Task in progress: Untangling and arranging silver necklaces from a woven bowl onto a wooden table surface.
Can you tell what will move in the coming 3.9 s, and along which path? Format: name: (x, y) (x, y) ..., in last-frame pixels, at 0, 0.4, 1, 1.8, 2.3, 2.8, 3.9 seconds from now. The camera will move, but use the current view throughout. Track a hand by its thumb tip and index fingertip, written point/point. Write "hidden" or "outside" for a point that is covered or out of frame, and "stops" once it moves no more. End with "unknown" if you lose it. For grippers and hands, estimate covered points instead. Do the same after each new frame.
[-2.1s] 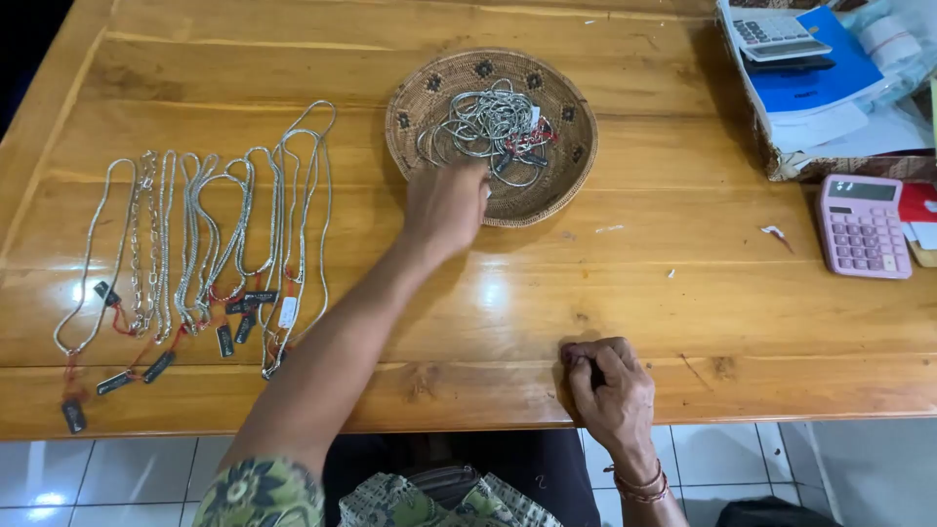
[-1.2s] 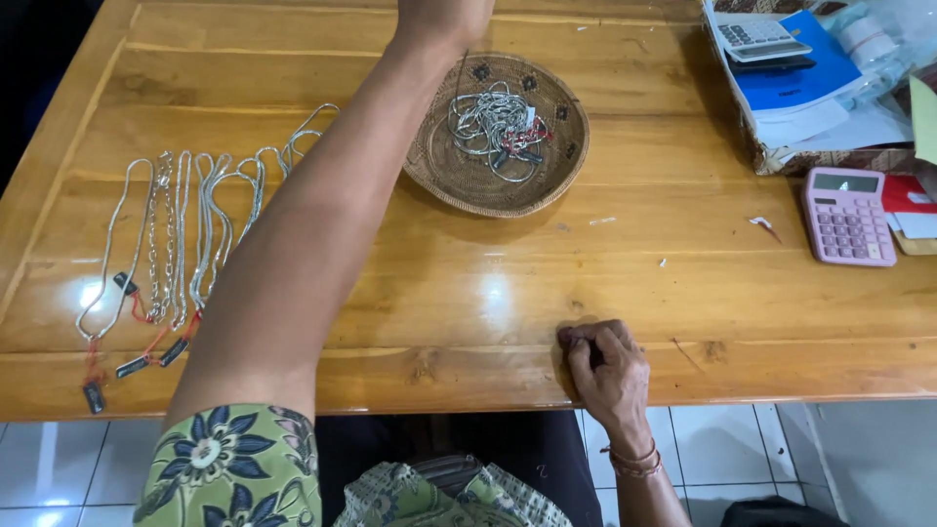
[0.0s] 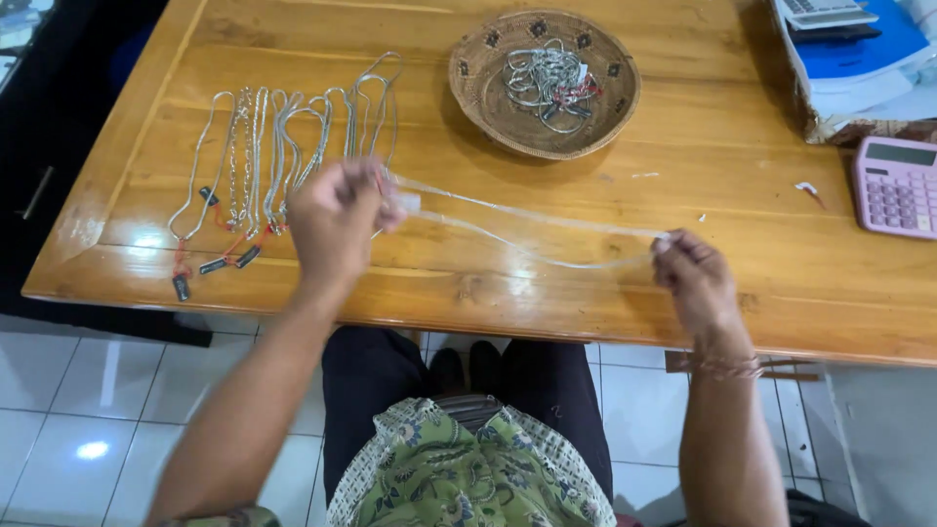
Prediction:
left hand: (374, 176)/(382, 174) (422, 273)/(423, 269) (414, 279)/(410, 276) (389, 282)/(392, 260) (436, 299)/(433, 284) (439, 297)/(435, 296) (441, 303)/(435, 304)
right hand: (661, 244)/(659, 245) (647, 216)/(669, 197) (581, 259)/(587, 257) (586, 257)/(596, 257) (585, 255)/(579, 240) (442, 297)/(438, 291) (488, 282)/(490, 278)

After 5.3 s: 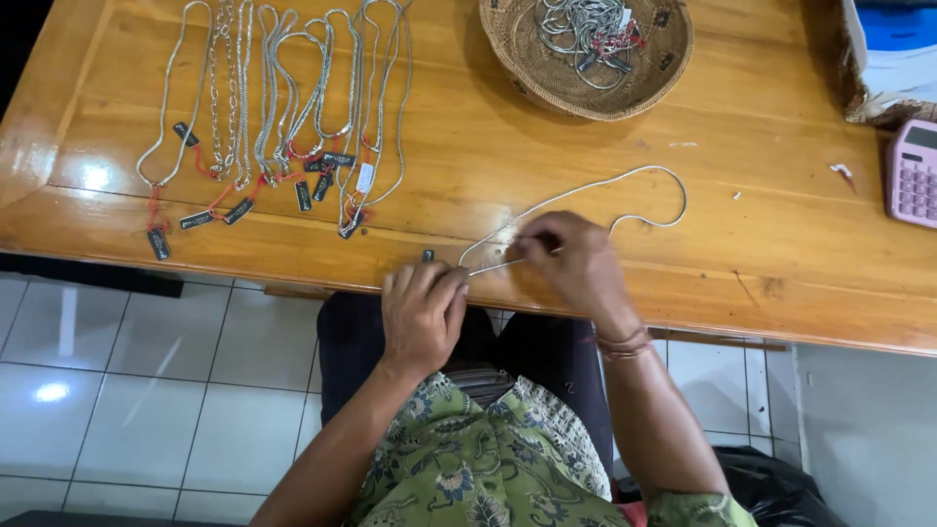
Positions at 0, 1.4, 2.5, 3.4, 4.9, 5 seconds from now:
silver chain necklace with tags: (578, 199) (583, 202) (572, 208) (573, 209) (601, 199) (594, 205)
left hand: (466, 284)/(468, 276) (488, 309)/(468, 272) (484, 307)/(466, 272) (483, 303)/(463, 273) (507, 259)/(495, 247) (507, 254)/(494, 248)
right hand: (523, 245)/(519, 236) (502, 246)/(499, 235) (501, 268)/(490, 259) (493, 245)/(490, 235) (530, 236)/(526, 226) (513, 248)/(510, 241)

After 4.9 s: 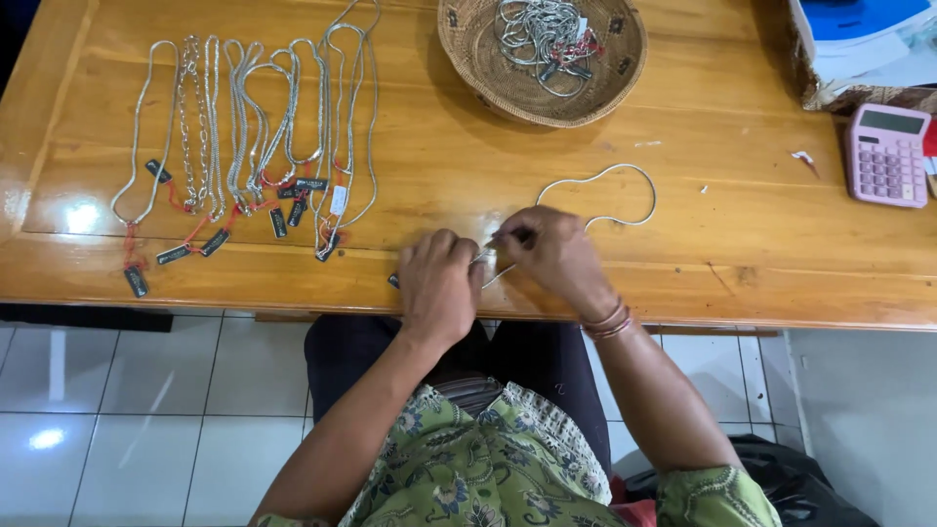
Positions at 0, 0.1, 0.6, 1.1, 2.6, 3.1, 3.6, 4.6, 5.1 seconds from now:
silver chain necklace with tags: (571, 202) (566, 208) (570, 202) (521, 243) (506, 247) (508, 243) (522, 241) (530, 240) (524, 229)
left hand: (485, 267)/(471, 256) (485, 262)/(472, 258) (466, 265)/(455, 263) (452, 269)/(440, 266) (453, 253)/(447, 248) (479, 241)/(473, 239) (461, 249)/(449, 249) (459, 240)/(454, 237) (469, 197)/(461, 190)
right hand: (506, 243)/(501, 233) (490, 256)/(487, 249) (512, 242)/(507, 234) (536, 228)/(533, 219) (511, 233)/(512, 228) (517, 237)/(516, 231) (556, 217)/(558, 214) (583, 212)/(582, 209) (602, 201)/(598, 195)

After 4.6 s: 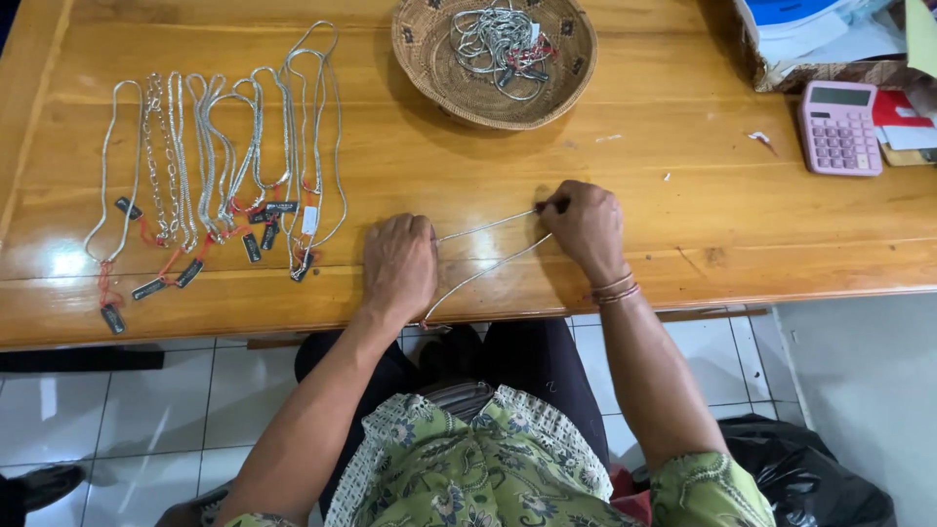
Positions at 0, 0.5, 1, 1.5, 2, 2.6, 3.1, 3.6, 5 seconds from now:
silver chain necklace with tags: (501, 242) (494, 231) (495, 239) (495, 235) (496, 228) (484, 232) (482, 238) (472, 228) (469, 245)
left hand: (431, 247)/(426, 246) (436, 205)/(427, 199) (434, 314)/(427, 316) (425, 306)/(418, 304) (420, 271)/(426, 261) (477, 283)/(474, 286) (463, 301)/(455, 302) (500, 279)/(492, 272) (472, 302)/(464, 302)
right hand: (549, 209)/(549, 207) (566, 197)/(562, 192) (517, 260)/(518, 256) (550, 248)/(550, 245) (555, 250)/(554, 244) (497, 274)/(496, 272) (507, 281)/(507, 278) (518, 269)/(516, 261) (525, 254)/(524, 249)

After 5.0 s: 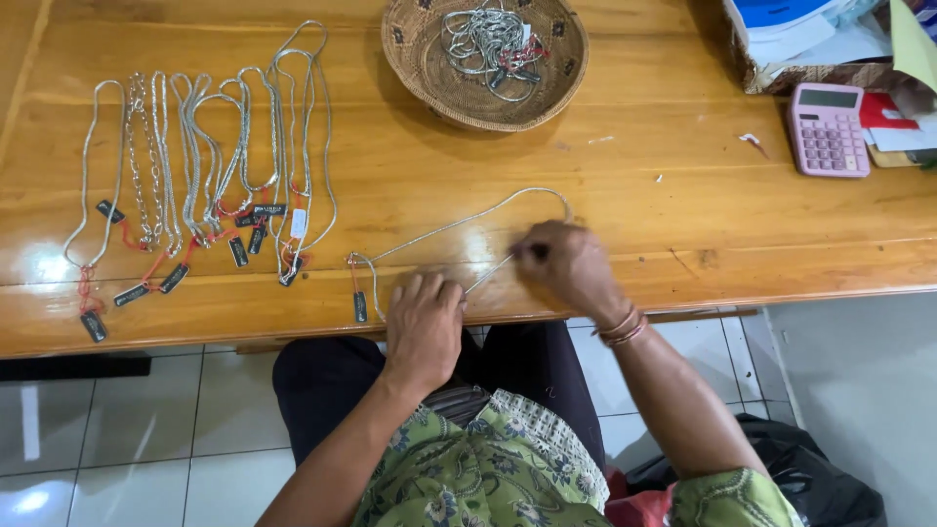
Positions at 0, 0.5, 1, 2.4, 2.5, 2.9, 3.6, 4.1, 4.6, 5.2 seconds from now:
silver chain necklace with tags: (461, 246) (471, 244) (464, 243) (464, 243) (461, 245) (462, 251) (472, 247) (469, 254) (508, 208) (508, 221)
left hand: (464, 304)/(457, 304) (455, 302)/(446, 306) (464, 296)/(458, 293) (476, 285)/(468, 284) (472, 293)/(464, 290) (462, 304)/(452, 307) (382, 263)/(375, 259) (357, 239)/(360, 223) (394, 231)/(401, 225) (410, 295)/(415, 284)
right hand: (518, 255)/(517, 250) (526, 252)/(523, 248) (523, 233)/(522, 231) (549, 233)/(550, 227) (553, 230)/(552, 223) (561, 224)/(561, 219) (582, 214)/(567, 216) (580, 198)/(593, 200) (646, 188)/(635, 184) (615, 191)/(621, 189)

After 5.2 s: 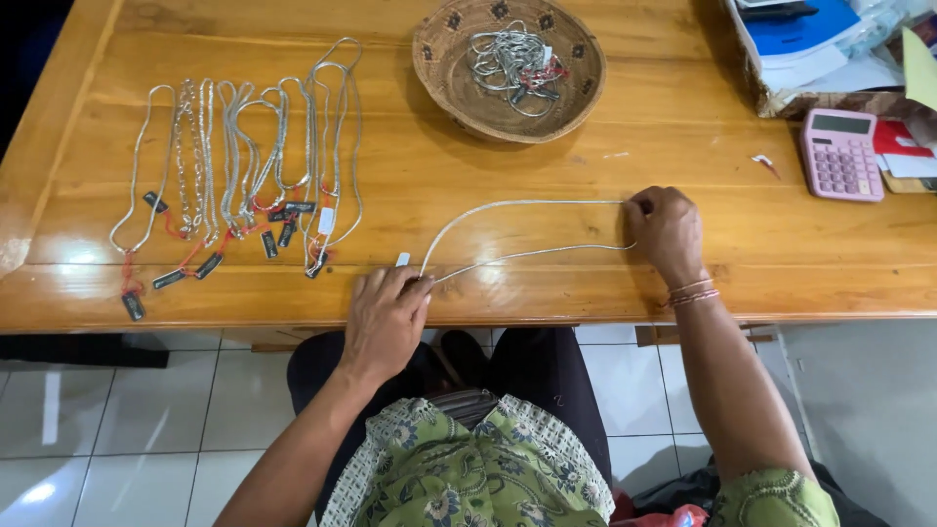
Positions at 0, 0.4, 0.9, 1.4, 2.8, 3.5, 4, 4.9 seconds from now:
silver chain necklace with tags: (524, 228) (532, 243) (542, 242) (541, 236) (534, 240) (544, 234) (545, 238) (537, 248)
left hand: (428, 292)/(433, 282) (425, 290)/(428, 273) (433, 294)/(427, 283) (432, 293)/(424, 289) (430, 293)/(422, 294) (434, 294)/(427, 278) (454, 283)/(440, 284) (447, 284)/(435, 290)
right hand: (629, 204)/(634, 203) (642, 210)/(627, 194) (466, 273)/(460, 263) (482, 258)/(482, 254) (445, 284)/(440, 280) (508, 251)/(502, 246) (514, 246)/(507, 240) (557, 239)/(549, 235)

